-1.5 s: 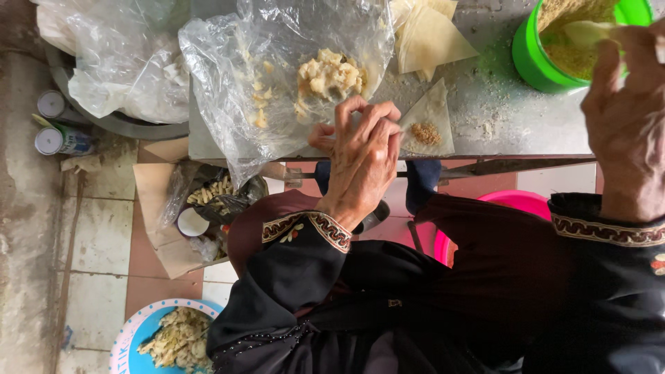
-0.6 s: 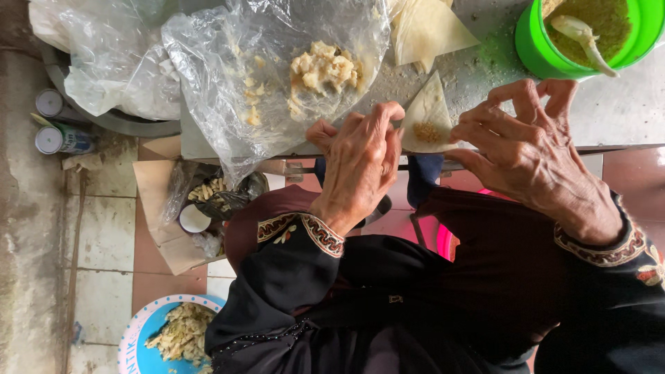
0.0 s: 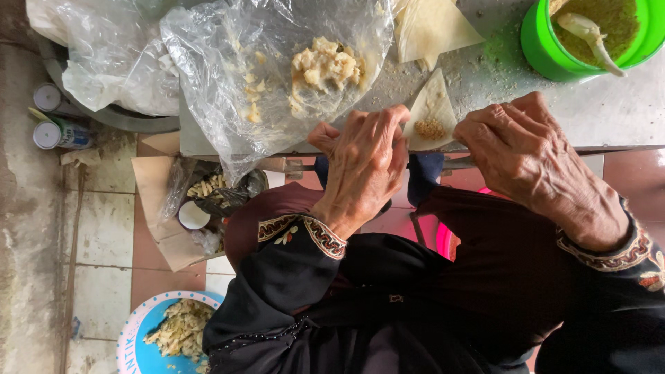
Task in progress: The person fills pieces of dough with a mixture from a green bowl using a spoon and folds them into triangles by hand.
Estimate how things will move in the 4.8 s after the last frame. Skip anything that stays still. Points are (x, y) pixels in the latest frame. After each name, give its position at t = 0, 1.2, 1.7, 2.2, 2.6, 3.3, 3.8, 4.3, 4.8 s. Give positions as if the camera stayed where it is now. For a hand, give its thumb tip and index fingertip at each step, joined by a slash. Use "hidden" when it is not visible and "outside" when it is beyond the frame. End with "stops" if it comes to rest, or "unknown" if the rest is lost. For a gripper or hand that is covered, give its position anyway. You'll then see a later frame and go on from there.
triangular dough wrapper: (431, 116) (429, 106) (428, 105) (426, 103) (425, 101) (427, 100) (424, 94) (426, 94) (420, 96)
left hand: (398, 142)/(406, 115) (409, 135)/(420, 115) (413, 127)/(429, 101) (407, 126)/(425, 92) (409, 129)/(422, 95) (408, 121)/(416, 111) (407, 122)/(413, 109) (407, 125)/(418, 109) (410, 120)/(416, 113)
right hand: (466, 145)/(458, 132) (429, 169)/(418, 132) (437, 125)/(432, 118) (427, 123)/(430, 113) (437, 136)/(423, 117) (430, 118)/(437, 107) (437, 118)/(438, 108) (437, 104)/(440, 100) (428, 114)/(436, 99)

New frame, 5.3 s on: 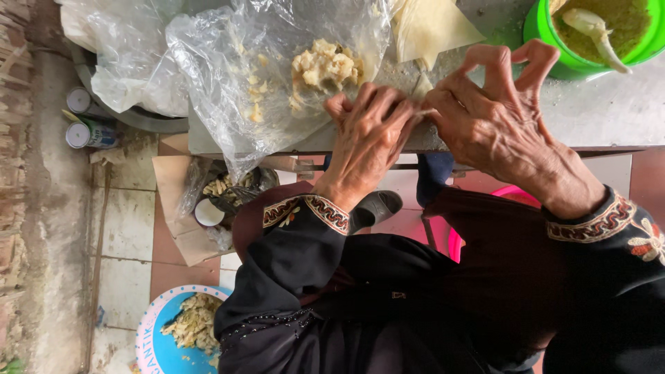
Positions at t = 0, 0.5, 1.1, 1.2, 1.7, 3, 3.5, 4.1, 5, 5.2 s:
triangular dough wrapper: hidden hidden hidden hidden hidden (442, 28) (435, 30) (449, 36) (420, 127) (423, 118)
left hand: (415, 120)/(418, 105) (404, 120)/(415, 99) (404, 120)/(413, 100) (404, 119)/(411, 100) (410, 112)/(409, 90) (345, 123)/(319, 90) (354, 134)/(331, 100) (379, 131)/(348, 84) (395, 125)/(383, 99) (400, 137)/(394, 113)
right hand: (429, 112)/(441, 101) (435, 110)/(432, 96) (429, 102)/(439, 92) (431, 95)/(439, 89) (441, 87)/(435, 76) outside (416, 53)/(439, 15) (468, 9)/(473, 27) (437, 120)/(429, 103) (429, 103)/(424, 88)

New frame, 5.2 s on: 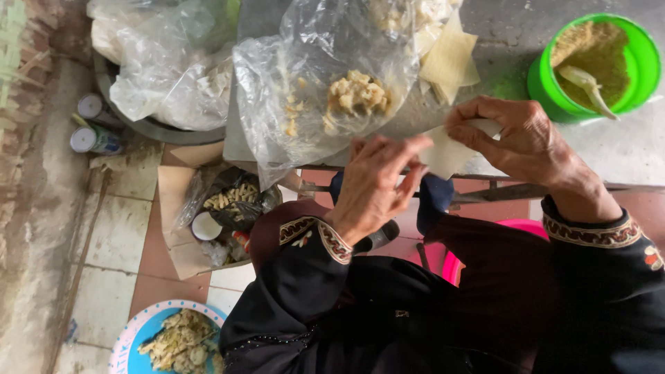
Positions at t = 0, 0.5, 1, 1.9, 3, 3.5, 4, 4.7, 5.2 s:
triangular dough wrapper: (449, 151) hidden hidden (472, 125) (453, 144) (461, 132) (469, 120) (463, 150) (463, 152)
left hand: (427, 165)/(424, 143) (419, 192)/(419, 163) (417, 199)/(422, 166) (420, 201)/(421, 170) (440, 180)/(430, 152) (438, 192)/(438, 168) (428, 192)/(441, 173) (443, 199)/(439, 164) (442, 194)/(443, 165)
right hand: (455, 138)/(451, 125) (383, 133)/(377, 114) (389, 113)/(374, 107) (387, 115)/(352, 104) (458, 179)/(461, 152) (422, 140)/(398, 128) (356, 134)/(333, 112) (501, 124)/(479, 117) (499, 148)/(473, 131)

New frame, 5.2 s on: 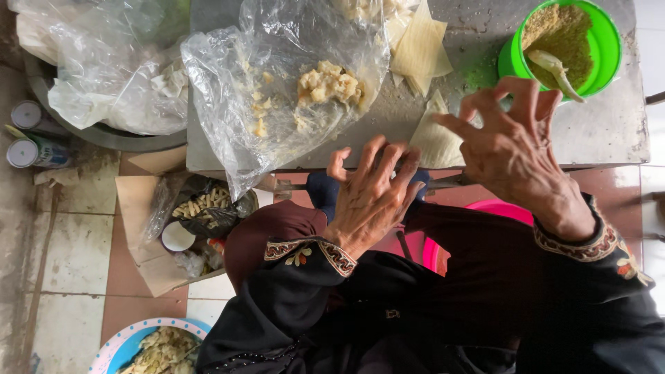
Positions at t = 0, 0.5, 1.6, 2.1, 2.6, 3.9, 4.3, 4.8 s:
pale plastic spoon: (554, 71) (554, 71) (554, 71) (554, 71) (554, 71) (598, 74) (585, 91) (468, 142)
left hand: (417, 183)/(416, 153) (418, 183)/(415, 153) (418, 183)/(416, 153) (418, 183)/(416, 154) (415, 180)/(417, 152) (412, 172)/(419, 157) (413, 169)/(422, 159) (397, 170)/(415, 158)
right hand: (469, 129)/(442, 114) (470, 127)/(435, 107) (462, 116)/(444, 115) (469, 133)/(441, 120) (534, 125)/(540, 96) outside/(644, 78) (658, 98)/(638, 103) (521, 135)/(507, 137)

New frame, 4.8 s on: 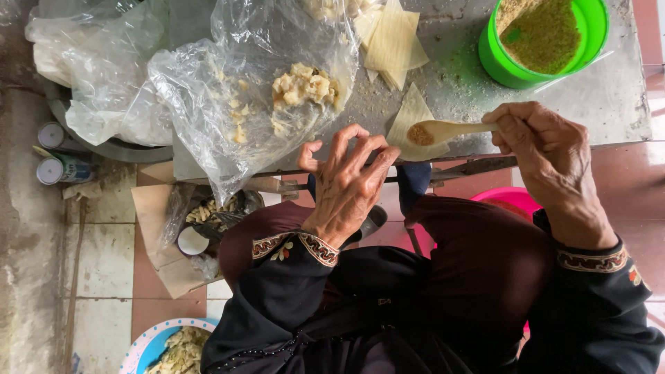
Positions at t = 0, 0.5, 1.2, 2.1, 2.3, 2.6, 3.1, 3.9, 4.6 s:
pale plastic spoon: (449, 130) (440, 134) (469, 120) (585, 29) stops
left hand: (381, 163)/(395, 151) (381, 165)/(398, 151) (382, 163)/(396, 148) (387, 166)/(401, 153) (391, 164)/(405, 151) (394, 163)/(405, 151) (395, 158)/(406, 137) (396, 161)/(403, 146) (399, 150)/(407, 134)
right hand: (503, 118)/(491, 121) (499, 127)/(489, 128) (539, 114)/(522, 116) (589, 80)/(613, 43) (533, 110)/(549, 98) (455, 155)/(460, 140) (428, 154)/(429, 139) (412, 168)/(417, 139) (427, 145)/(422, 133)

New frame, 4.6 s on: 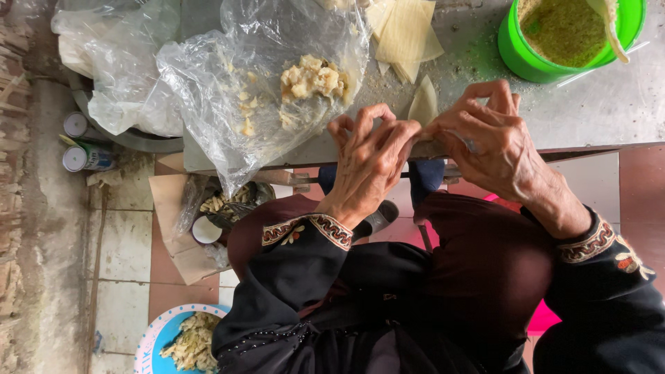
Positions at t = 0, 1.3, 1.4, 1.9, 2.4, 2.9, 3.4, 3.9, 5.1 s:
triangular dough wrapper: (423, 110) (424, 103) (423, 102) (423, 100) (423, 100) (418, 106) (417, 101) (417, 79) hidden
left hand: (410, 144)/(419, 128) (403, 135)/(419, 116) (402, 133)/(417, 114) (406, 128)/(413, 114) (405, 127)/(412, 113) (407, 126)/(409, 112) (405, 122)/(414, 106) (395, 114)/(403, 70) (369, 134)/(341, 89)
right hand: (439, 139)/(435, 127) (432, 122)/(437, 110) (430, 121)/(435, 112) (426, 119)/(432, 111) (424, 113)/(435, 104) (426, 109)/(428, 99) (434, 96)/(429, 89) (433, 84)/(435, 76) outside

